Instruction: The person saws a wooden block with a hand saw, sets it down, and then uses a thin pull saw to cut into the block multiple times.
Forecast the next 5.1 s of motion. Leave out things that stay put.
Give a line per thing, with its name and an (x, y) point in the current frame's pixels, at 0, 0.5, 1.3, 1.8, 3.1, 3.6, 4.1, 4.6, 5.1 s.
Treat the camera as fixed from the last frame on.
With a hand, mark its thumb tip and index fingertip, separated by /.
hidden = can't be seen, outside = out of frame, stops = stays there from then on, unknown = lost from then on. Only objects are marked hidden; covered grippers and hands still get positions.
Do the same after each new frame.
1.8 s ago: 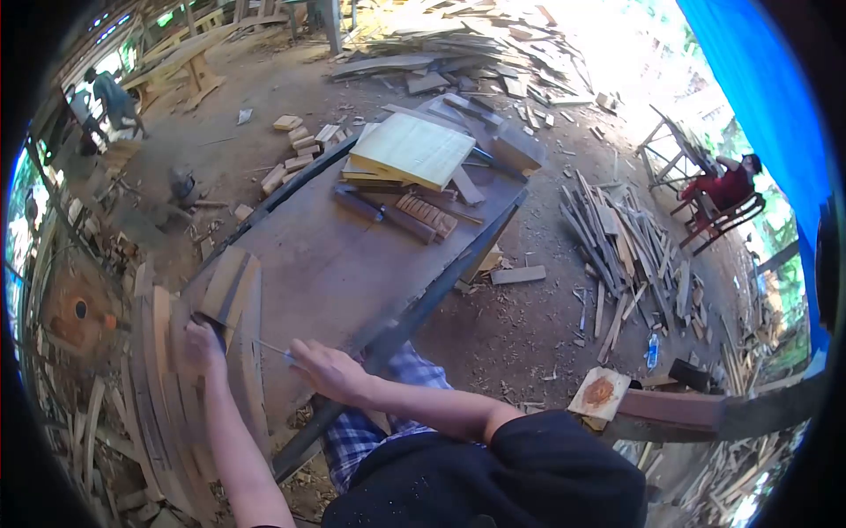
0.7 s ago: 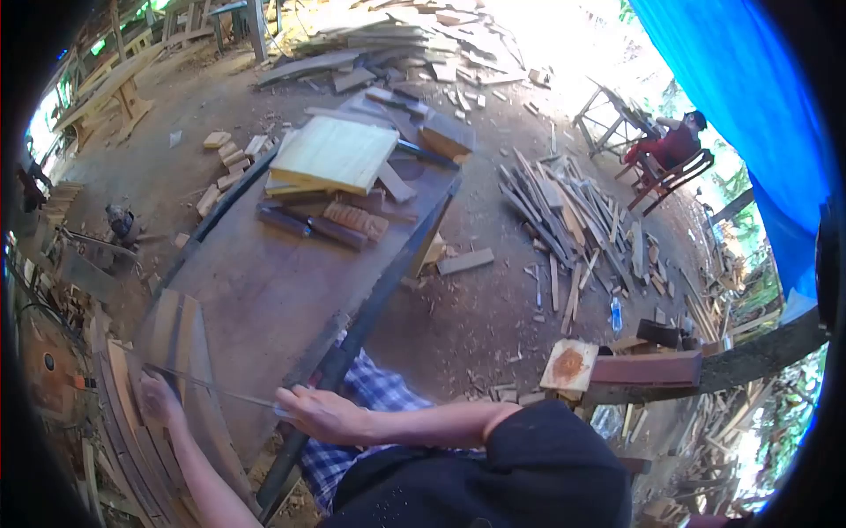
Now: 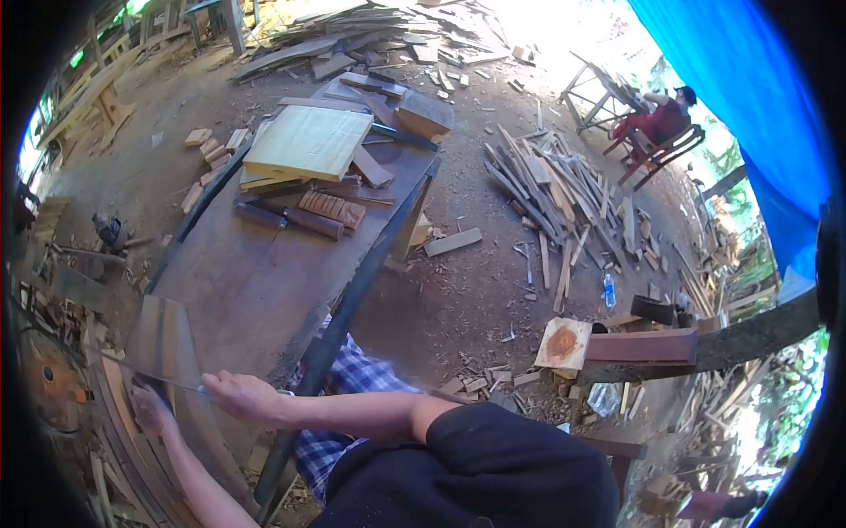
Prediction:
thin hand saw with light blue handle: (161, 376) (157, 374) (200, 391) (202, 391) (288, 335) (268, 321) (170, 377) (171, 389) (187, 394)
light wooden block: (148, 356) (151, 360) (153, 361) (154, 364) (149, 376) (142, 375) (151, 379) (155, 374) (156, 374)
left hand: (140, 380)/(140, 388) (136, 378)/(139, 388) (138, 381)/(145, 388) (138, 381)/(145, 388) (168, 380)/(137, 379) (165, 387)/(129, 387) (154, 402)/(141, 393) (158, 395)/(139, 383) (160, 396)/(139, 385)
right hand: (217, 402)/(215, 386) (218, 396)/(214, 382) (268, 413)/(270, 398) (267, 412)/(267, 400) (389, 386)/(396, 379) (374, 379)/(381, 374) (274, 416)/(276, 402) (257, 416)/(258, 404) (265, 420)/(265, 405)

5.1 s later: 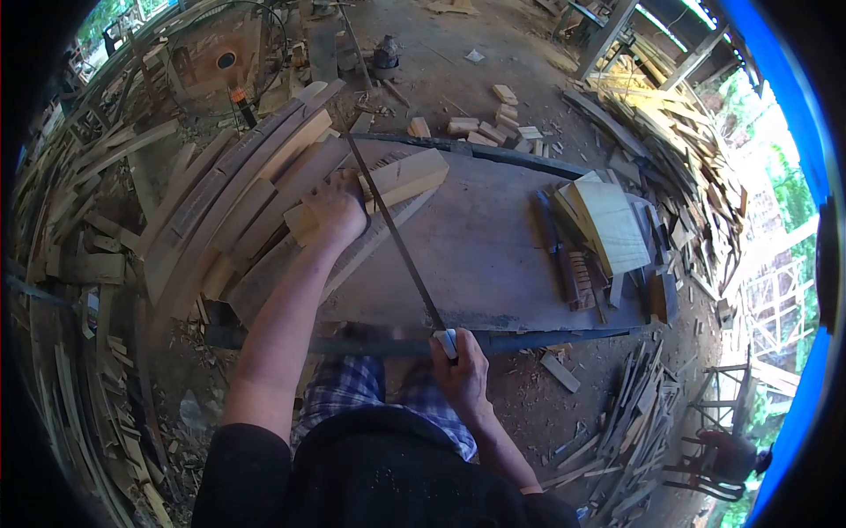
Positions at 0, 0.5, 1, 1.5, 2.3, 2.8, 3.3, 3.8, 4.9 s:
thin hand saw with light blue handle: (402, 248) (408, 252) (389, 213) (383, 208) (400, 240) (401, 236) (388, 202) (386, 211) (419, 257)
right hand: (434, 343)/(448, 336) (445, 347)/(459, 349) (422, 305)/(439, 304) (408, 303)/(424, 302) (426, 327)/(440, 327) (418, 305)/(433, 295) (408, 275)/(422, 274) (406, 260)/(413, 253) (425, 328)/(442, 322)

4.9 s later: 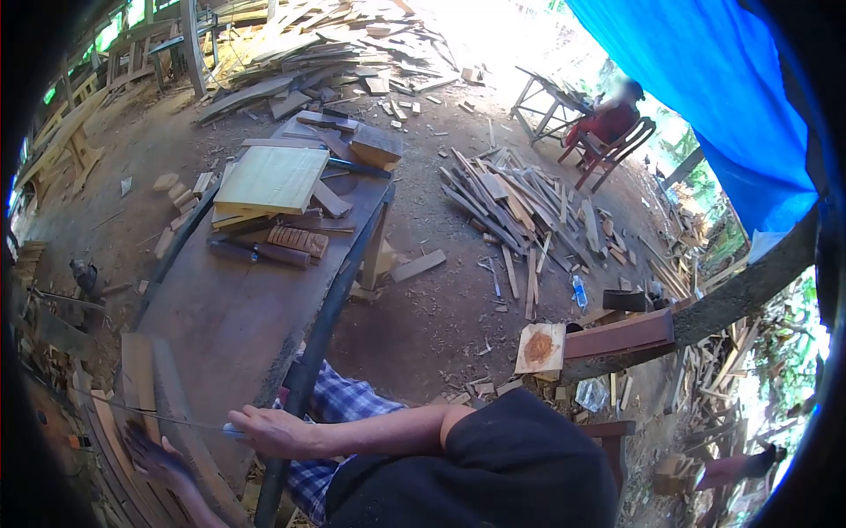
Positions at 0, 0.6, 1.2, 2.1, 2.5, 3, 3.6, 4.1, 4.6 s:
thin hand saw with light blue handle: (178, 420) (197, 423) (166, 424) (167, 423) (172, 423) (174, 421) (177, 423) (193, 425) (150, 427)
left hand: (154, 439)/(128, 427) (163, 438)/(150, 432) (423, 414)/(417, 406) (428, 427)/(416, 421) (440, 454)/(428, 445) (433, 492)/(424, 478) (446, 523)/(444, 513) outside unknown

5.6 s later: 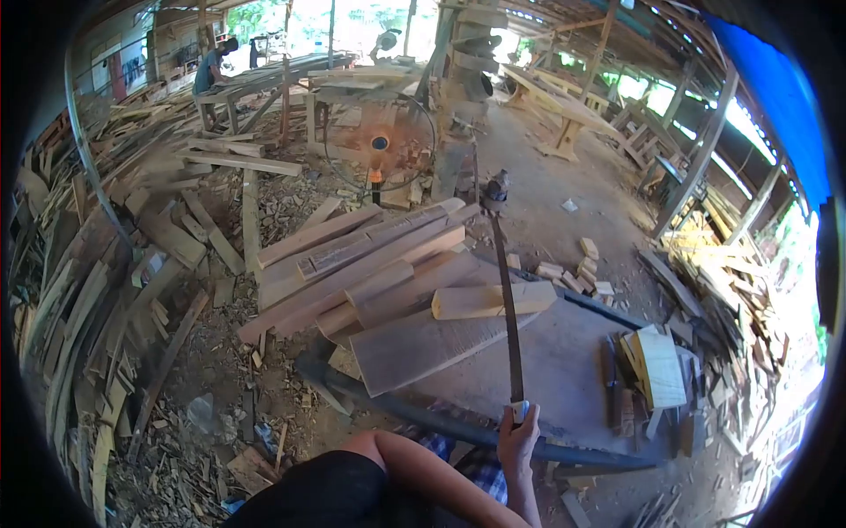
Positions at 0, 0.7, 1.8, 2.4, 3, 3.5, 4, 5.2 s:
thin hand saw with light blue handle: (510, 317) (512, 324) (527, 355) (521, 352) (520, 364) (508, 354) (517, 355) (508, 368)
right hand: (510, 410)/(522, 414) (510, 409)/(523, 414) (517, 413)/(525, 406) (510, 412)/(519, 405) (511, 414)/(524, 406) (496, 410)/(505, 404) (503, 416)/(517, 411) (504, 414)/(516, 410)

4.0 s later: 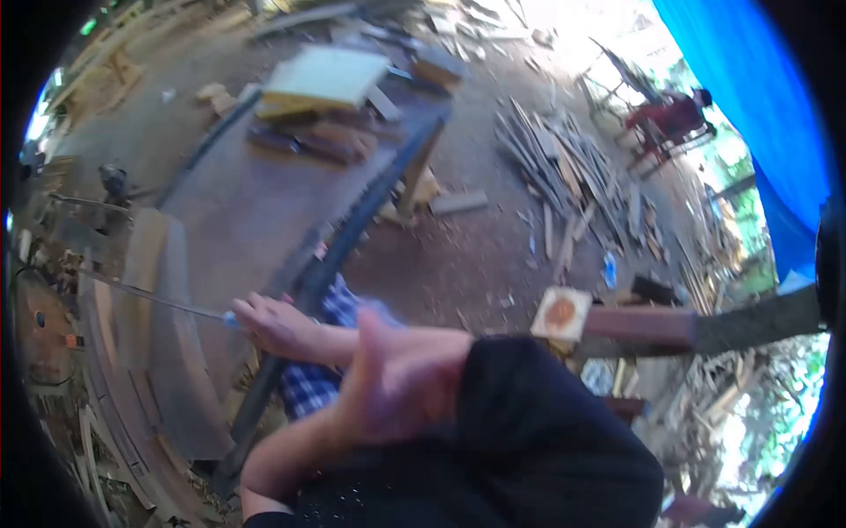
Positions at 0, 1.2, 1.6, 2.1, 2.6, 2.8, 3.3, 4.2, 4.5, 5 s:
thin hand saw with light blue handle: (174, 305) (192, 314) (161, 303) (168, 305) (172, 306) (186, 304) (149, 297) (138, 294) (148, 297) (196, 264)
light wooden block: (140, 288) (140, 288) (140, 288) (140, 288) (140, 288) (140, 288) (140, 288) (140, 288) (140, 288) (181, 250)
left hand: (353, 304)/(513, 358) (476, 372)/(490, 324) outside/(413, 527) outside outside outside outside outside/(194, 498) (131, 319)/(108, 322) (187, 279)/(157, 270)
right hand: (247, 332)/(244, 314) (245, 330)/(243, 316) (240, 333)/(246, 321) (238, 335)/(246, 323) (241, 334)/(247, 321) (253, 337)/(257, 323) (240, 332)/(249, 320) (248, 338)/(256, 324) (243, 334)/(251, 322) (286, 315)/(288, 299)

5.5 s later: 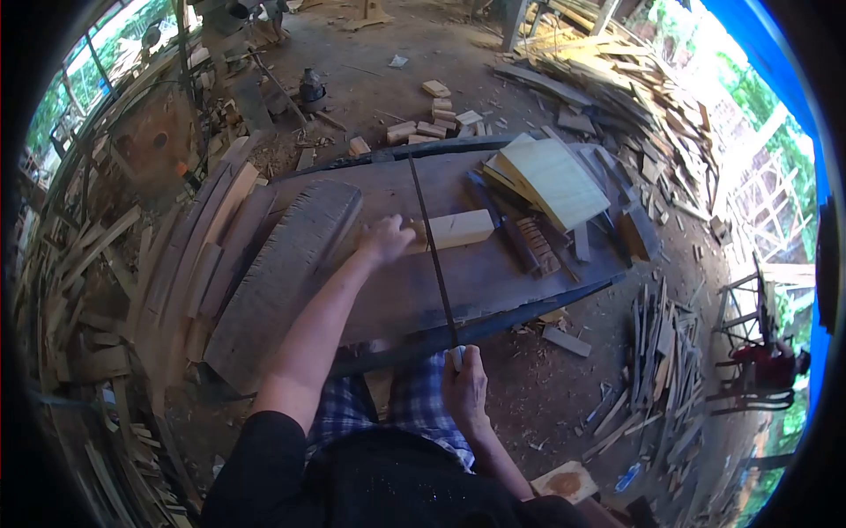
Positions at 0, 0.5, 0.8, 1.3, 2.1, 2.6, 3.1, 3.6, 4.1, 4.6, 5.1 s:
thin hand saw with light blue handle: (438, 264) (436, 250) (440, 269) (441, 266) (444, 271) (452, 269) (439, 267) (441, 258) (439, 246) (435, 232) (431, 218)
left hand: (409, 232)/(400, 223) (410, 216)/(399, 233) (409, 209)/(402, 229) (411, 214)/(400, 231) (407, 206)/(399, 224) (408, 204)/(399, 223) (410, 203)/(401, 220) (410, 206)/(400, 219) (410, 204)/(401, 220) stops
right hand: (450, 356)/(461, 355) (445, 320)/(456, 319) (454, 352)/(464, 352) (456, 356)/(469, 354) (466, 360)/(478, 359) (475, 349)/(488, 353) (449, 353)/(462, 352) (451, 333)/(463, 333) (448, 318)/(463, 311) (444, 291)/(455, 288) (439, 273)/(449, 272)

